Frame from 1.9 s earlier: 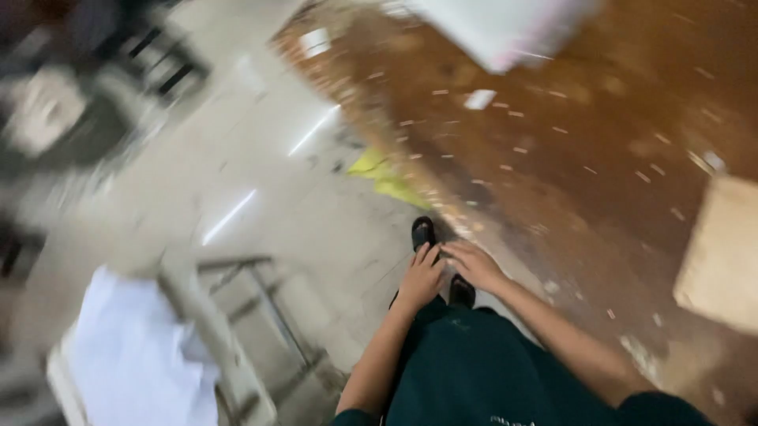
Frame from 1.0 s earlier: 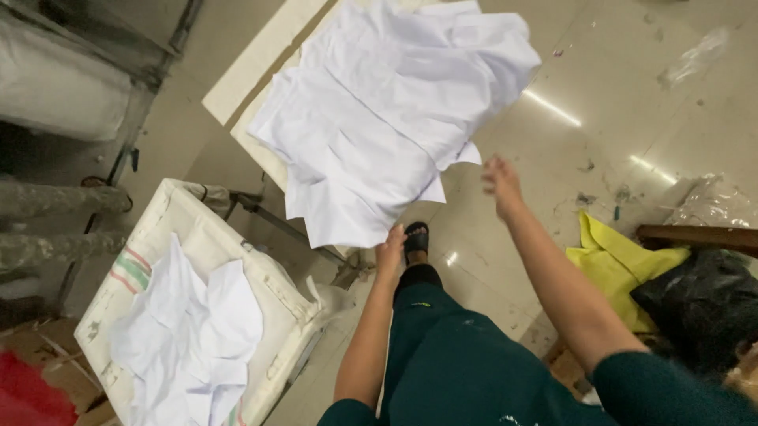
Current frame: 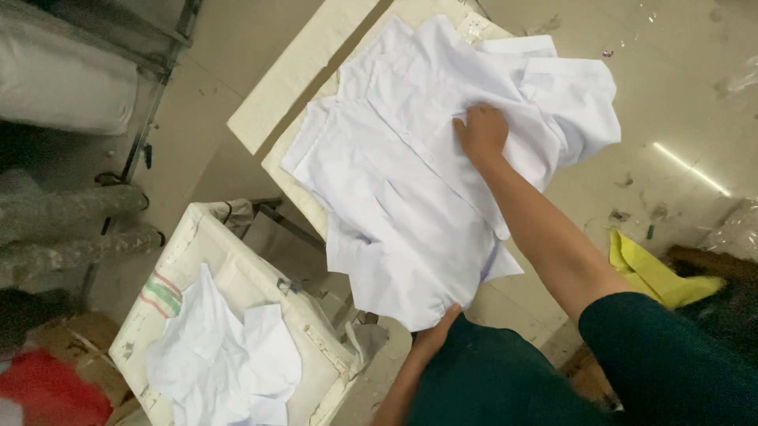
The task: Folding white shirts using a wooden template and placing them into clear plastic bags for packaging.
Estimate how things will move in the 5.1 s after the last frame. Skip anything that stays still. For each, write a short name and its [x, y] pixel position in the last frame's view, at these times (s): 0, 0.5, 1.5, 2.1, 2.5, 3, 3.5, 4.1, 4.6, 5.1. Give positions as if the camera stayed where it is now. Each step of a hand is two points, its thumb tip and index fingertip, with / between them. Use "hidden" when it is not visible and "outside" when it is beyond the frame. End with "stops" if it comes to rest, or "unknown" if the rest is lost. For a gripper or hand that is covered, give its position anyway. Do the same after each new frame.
white short-sleeved shirt: [441, 166] [441, 169] [457, 189] [696, 419] outside outside outside outside outside outside
left hand: [461, 301]/[440, 286] [457, 301]/[432, 299] [504, 341]/[484, 295] outside outside outside outside outside outside outside
right hand: [458, 122]/[471, 118] [558, 73]/[552, 75] [604, 183]/[588, 176] unknown

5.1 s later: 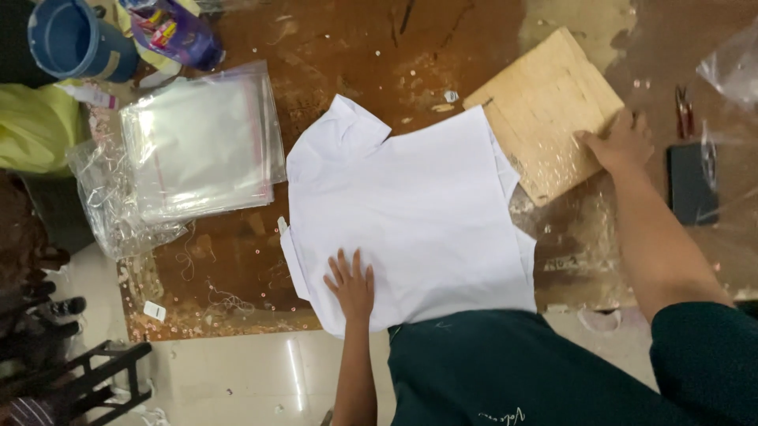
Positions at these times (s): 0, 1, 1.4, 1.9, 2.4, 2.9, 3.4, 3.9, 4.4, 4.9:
white short-sleeved shirt: [409, 219] [409, 219] [409, 219] [409, 219] [410, 233] [420, 246] [417, 214] [410, 215] [410, 202] [408, 202]
wooden folding board: [548, 116] [420, 209] [353, 250] [355, 246] [343, 238] stops
left hand: [369, 267]/[356, 250] [311, 312]/[305, 297] [283, 308]/[276, 297] [282, 307]/[277, 296] [345, 347]/[327, 330] [342, 378]/[341, 360] [305, 296]/[304, 286] [349, 321]/[349, 306] [340, 291]/[337, 276] [293, 183]/[284, 169]
right hand: [580, 132]/[628, 110] [436, 197]/[443, 183] [337, 228]/[334, 208] [473, 317]/[496, 304] [485, 331]/[478, 325] [510, 325]/[511, 318] [488, 290]/[506, 286] [514, 297]/[543, 292] [411, 276]/[416, 253] [484, 152]/[486, 145]

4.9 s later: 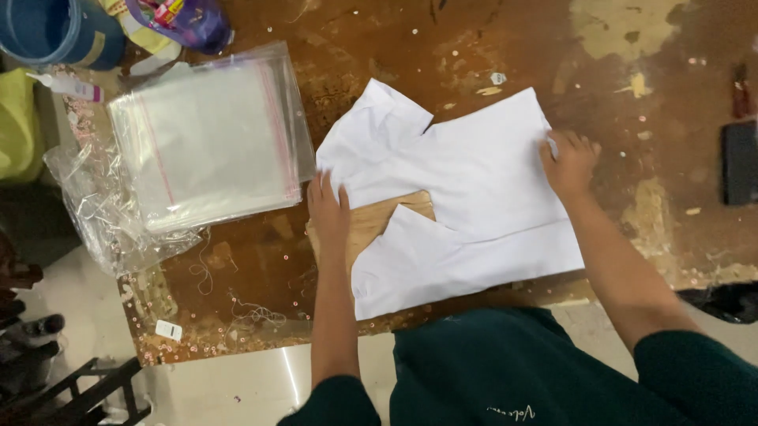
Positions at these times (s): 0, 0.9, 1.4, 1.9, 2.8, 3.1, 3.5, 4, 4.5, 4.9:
white short-sleeved shirt: [450, 199] [458, 231] [461, 230] [457, 226] [457, 236] [464, 237] [462, 238] [458, 235] stops
left hand: [339, 187]/[329, 172] [362, 277]/[364, 269] [372, 276]/[368, 271] [381, 272]/[372, 266] [399, 242]/[382, 223] [402, 239]/[385, 221] [401, 245]/[385, 224] [465, 248]/[457, 228] [572, 245]/[565, 222] [612, 280]/[601, 252]
right hand: [544, 144]/[548, 135] [528, 213]/[529, 207] [436, 233]/[443, 226] [541, 203]/[540, 192] [503, 213]/[515, 187] [553, 208]/[589, 186] [637, 235]/[664, 225] [586, 224]/[586, 210] [749, 168]/[745, 171] outside

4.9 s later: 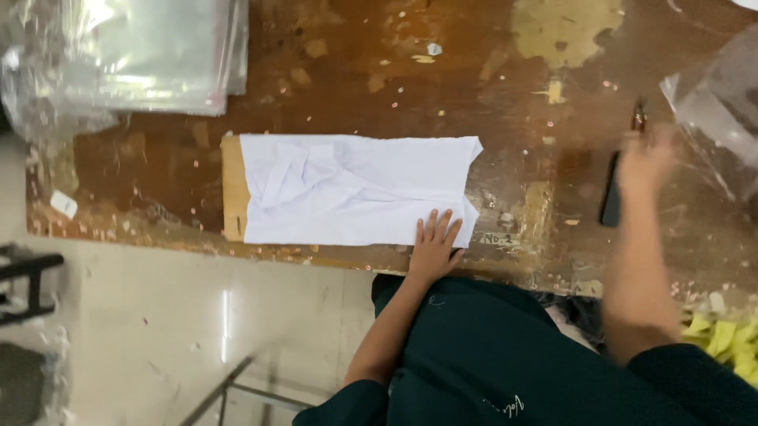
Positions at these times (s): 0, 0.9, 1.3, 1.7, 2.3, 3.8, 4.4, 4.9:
white short-sleeved shirt: [358, 192] [301, 189] [266, 191] [253, 189] [245, 173] [325, 163] [319, 160] [319, 160]
wooden folding board: [235, 189] [235, 189] [235, 189] [235, 189] [315, 194] [372, 223] [509, 260] [516, 179]
left hand: [465, 250]/[460, 220] [354, 235]/[372, 247] [219, 236]/[236, 243] [212, 242]/[215, 247] [231, 257]/[231, 260] [271, 121]/[271, 126] [150, 205]/[160, 194] [205, 200]/[194, 195]
right hand: [635, 134]/[640, 137] [342, 119]/[341, 118] [240, 156]/[247, 146] [228, 145]/[232, 130] [274, 135]/[268, 122] [377, 212]/[379, 216] [530, 312]/[528, 304] [466, 193]/[471, 185]

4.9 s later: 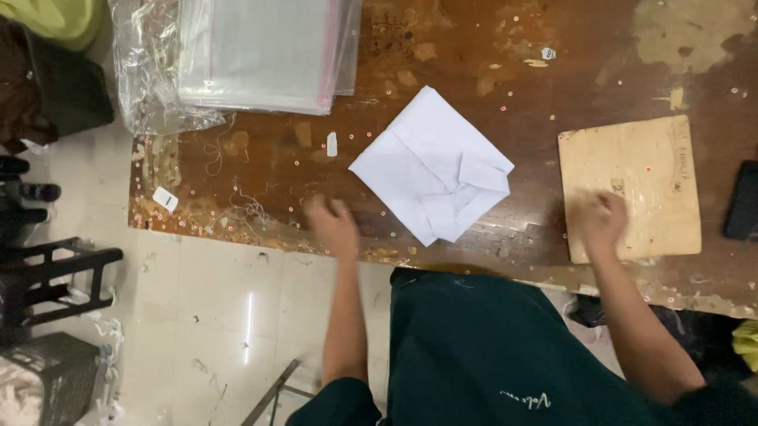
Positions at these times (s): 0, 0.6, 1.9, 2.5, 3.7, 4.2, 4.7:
white short-sleeved shirt: [432, 166] [442, 182] [475, 171] [511, 194] [535, 249] [471, 172] [487, 175]
clear plastic bag: hidden hidden [257, 16] [352, 112] [478, 161] [489, 177] [493, 180]
left hand: [333, 201]/[319, 196] [437, 218]/[412, 224] [310, 80]/[310, 75] [395, 176]/[392, 177] [492, 220]/[508, 222] [548, 300]/[571, 291] [492, 255]/[497, 232]
right hand: [591, 202]/[597, 194] [477, 171]/[484, 158] [471, 168]/[479, 181] [509, 190]/[516, 202] [534, 263]/[533, 252] [482, 207]/[489, 196] [459, 240]/[462, 214]

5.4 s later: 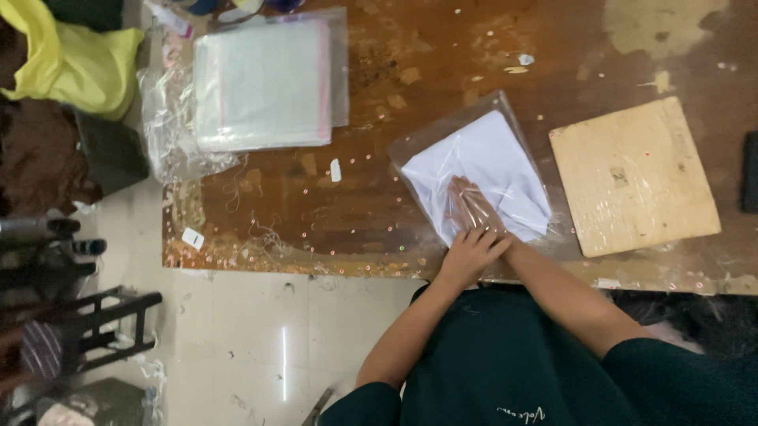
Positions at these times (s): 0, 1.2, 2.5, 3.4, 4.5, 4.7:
white short-sleeved shirt: [477, 180] [469, 171] [490, 155] [489, 154] stops
clear plastic bag: [476, 180] [464, 172] [491, 161] [489, 162] [493, 167] [485, 158]
left hand: [498, 246]/[510, 239] [459, 198]/[446, 180] [442, 237]/[438, 210] [440, 237]/[441, 232] [433, 249]/[439, 245] [433, 235]/[438, 226]
right hand: [447, 216]/[449, 185] [502, 218]/[512, 197] [565, 218]/[567, 214] [448, 246]/[445, 240] [557, 243]/[546, 236] [551, 223]/[547, 220]

